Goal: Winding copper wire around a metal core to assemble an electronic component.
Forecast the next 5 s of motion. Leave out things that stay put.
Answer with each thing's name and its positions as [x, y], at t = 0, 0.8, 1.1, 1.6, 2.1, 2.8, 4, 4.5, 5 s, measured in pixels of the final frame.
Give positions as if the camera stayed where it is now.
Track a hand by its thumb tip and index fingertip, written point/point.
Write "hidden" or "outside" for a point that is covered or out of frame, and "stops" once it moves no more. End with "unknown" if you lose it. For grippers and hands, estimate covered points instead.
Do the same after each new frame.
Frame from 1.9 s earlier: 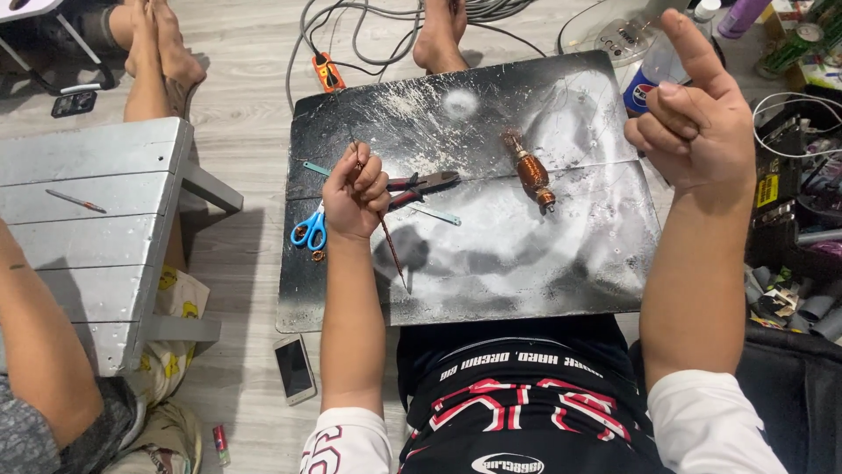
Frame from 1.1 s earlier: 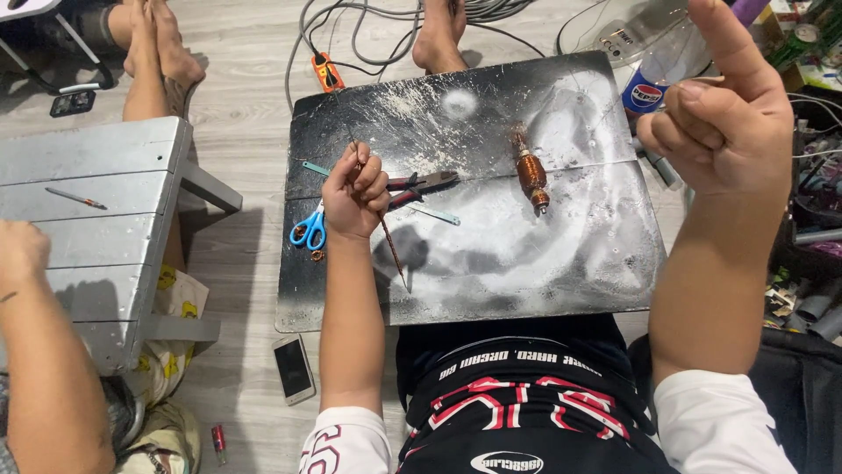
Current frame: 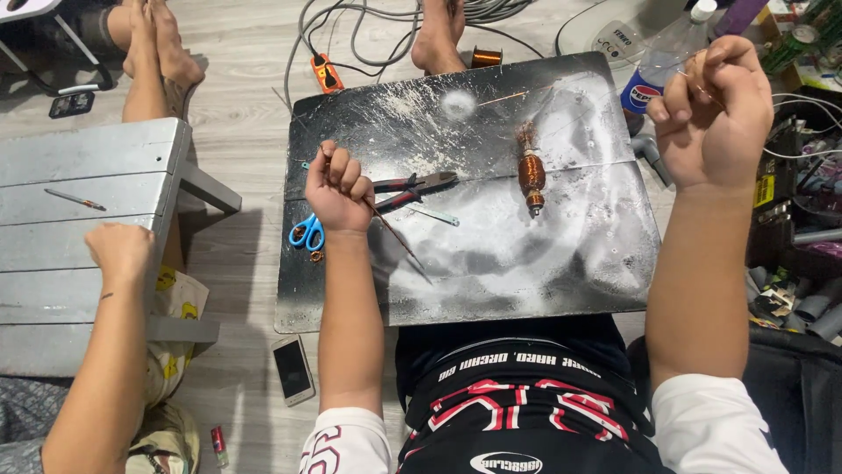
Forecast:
green saw blade wrapped in copper wire: [355, 194] [389, 177] [424, 180] [429, 187] [433, 181] [435, 181] [441, 176] [447, 180] [449, 179]
thin copper wire strand: [687, 79] [503, 142] [450, 160] [452, 167] [452, 162] [456, 164] [454, 159] hidden hidden
left hand: [321, 151]/[323, 154] [388, 150]/[393, 152] [421, 158]/[421, 152] [434, 161]/[431, 167] [446, 167]/[446, 162] [442, 170]/[432, 166] [439, 160]/[446, 162] [444, 167]/[454, 172] [456, 177]/[456, 177]
right hand: [717, 64]/[724, 59] [544, 137]/[537, 98] [449, 160]/[450, 167] [455, 164]/[453, 165] [455, 165]/[456, 165] [458, 164]/[458, 166] [460, 162]/[455, 151] [462, 165]/[456, 158] [459, 165]/[456, 163]

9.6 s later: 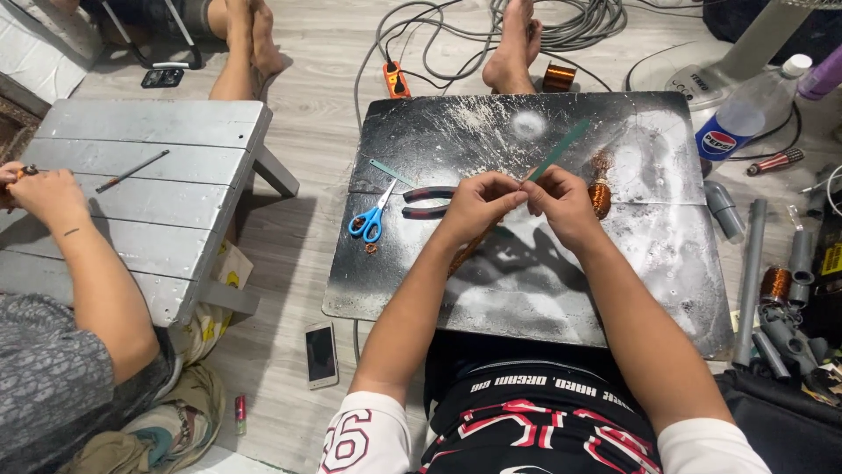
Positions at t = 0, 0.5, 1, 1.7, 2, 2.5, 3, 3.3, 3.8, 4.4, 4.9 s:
green saw blade wrapped in copper wire: [517, 192] [512, 194] [514, 189] [505, 187] [506, 190] [507, 192] [501, 190] [501, 198] [498, 206] [502, 197] [500, 190]
left hand: [527, 198]/[521, 190] [518, 189]/[519, 196] [515, 194]/[511, 187] [499, 178]/[512, 190] [504, 180]/[513, 198] [515, 192]/[508, 197] [511, 191]/[508, 191] [507, 178]/[506, 211] [505, 182]/[501, 202] [505, 180]/[504, 201] [503, 181]/[509, 186]
right hand: [525, 183]/[526, 189] [521, 188]/[521, 187] [525, 184]/[523, 182] [522, 184]/[516, 176] [515, 183]/[510, 167] [517, 183]/[518, 190] [519, 181]/[513, 173] [516, 180]/[506, 178] [517, 184]/[512, 184] stops

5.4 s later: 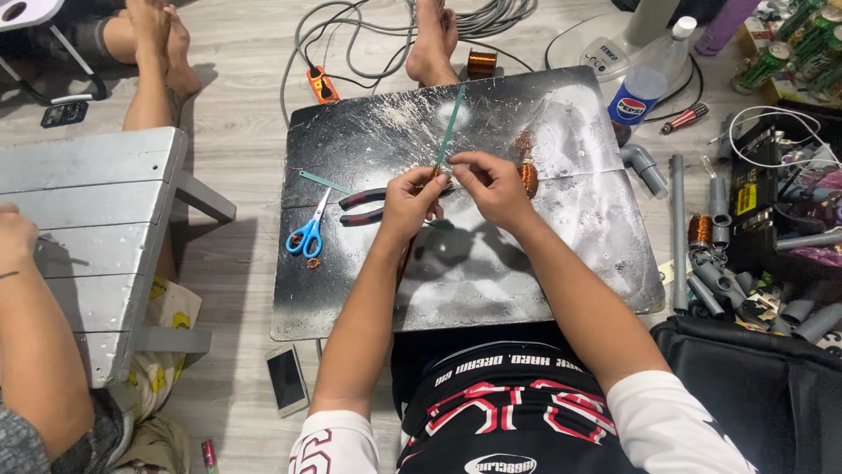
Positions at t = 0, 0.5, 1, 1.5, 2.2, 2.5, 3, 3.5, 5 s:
green saw blade wrapped in copper wire: [433, 179] [434, 179] [437, 192] [436, 194] [444, 194] [450, 186] [454, 181] [453, 182] [447, 170]
left hand: [444, 176]/[446, 177] [446, 176]/[442, 169] [440, 176]/[448, 187] [450, 183]/[440, 181] [451, 182]/[450, 184] [451, 176]/[461, 180] [462, 186]/[452, 177] [452, 175]/[459, 184] [454, 171]/[451, 161]

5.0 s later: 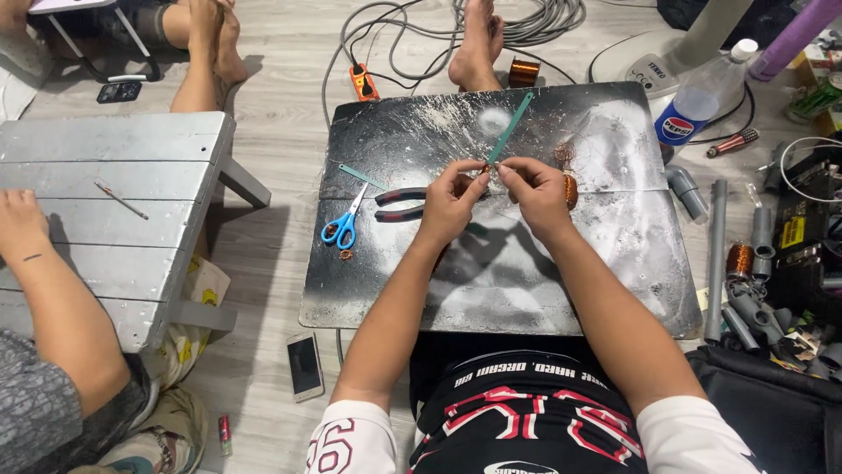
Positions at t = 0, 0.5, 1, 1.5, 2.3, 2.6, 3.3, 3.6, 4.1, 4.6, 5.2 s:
green saw blade wrapped in copper wire: [482, 175] [480, 176] [481, 184] [483, 192] [483, 203] [476, 199] [480, 197] [473, 199] [464, 202] [476, 209] [470, 188]
left hand: [488, 177]/[486, 167] [489, 177]/[485, 166] [490, 189]/[485, 179] [490, 188]/[488, 179] [488, 195]/[489, 195] [480, 189]/[481, 195] [491, 191]/[486, 191] [482, 181]/[478, 182] [486, 191]/[477, 189] [487, 187]/[480, 200] [483, 181]/[479, 191]
right hand: [502, 170]/[499, 166] [498, 175]/[496, 169] [497, 176]/[495, 164] [501, 174]/[495, 165] [492, 189]/[490, 184] [489, 186]/[489, 184] [491, 186]/[488, 185] [485, 183]/[478, 176] [481, 186]/[473, 173] [484, 188]/[486, 183] [485, 191]/[484, 174]

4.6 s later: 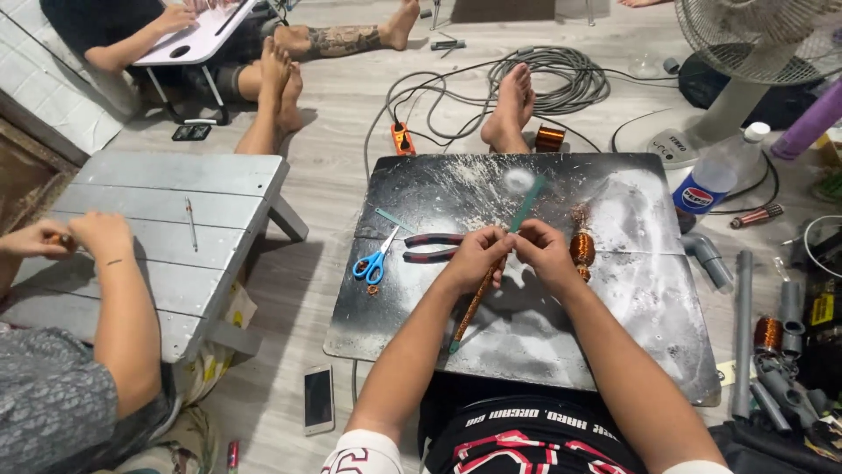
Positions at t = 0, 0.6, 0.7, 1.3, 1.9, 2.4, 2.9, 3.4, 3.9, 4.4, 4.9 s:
green saw blade wrapped in copper wire: [500, 255] [495, 235] [492, 236] [500, 242] [502, 242] [500, 241] [505, 252] [496, 250] [503, 247] [505, 243] [493, 247]
left hand: [511, 236]/[504, 247] [508, 230]/[504, 239] [512, 237]/[498, 235] [511, 229]/[511, 238] [515, 236]/[509, 238] [515, 239]/[508, 240] [517, 243]/[506, 247] [506, 228]/[505, 237] [521, 243]/[510, 239] [516, 239]/[505, 239] [496, 225]/[506, 237]
right hand: [509, 236]/[510, 232] [510, 239]/[509, 223] [516, 239]/[513, 216] [521, 235]/[519, 212] [515, 235]/[515, 227] [512, 235]/[513, 231] [514, 236]/[517, 234] [514, 232]/[513, 228] [517, 232]/[508, 226] [515, 232]/[518, 228] [511, 230]/[506, 222]

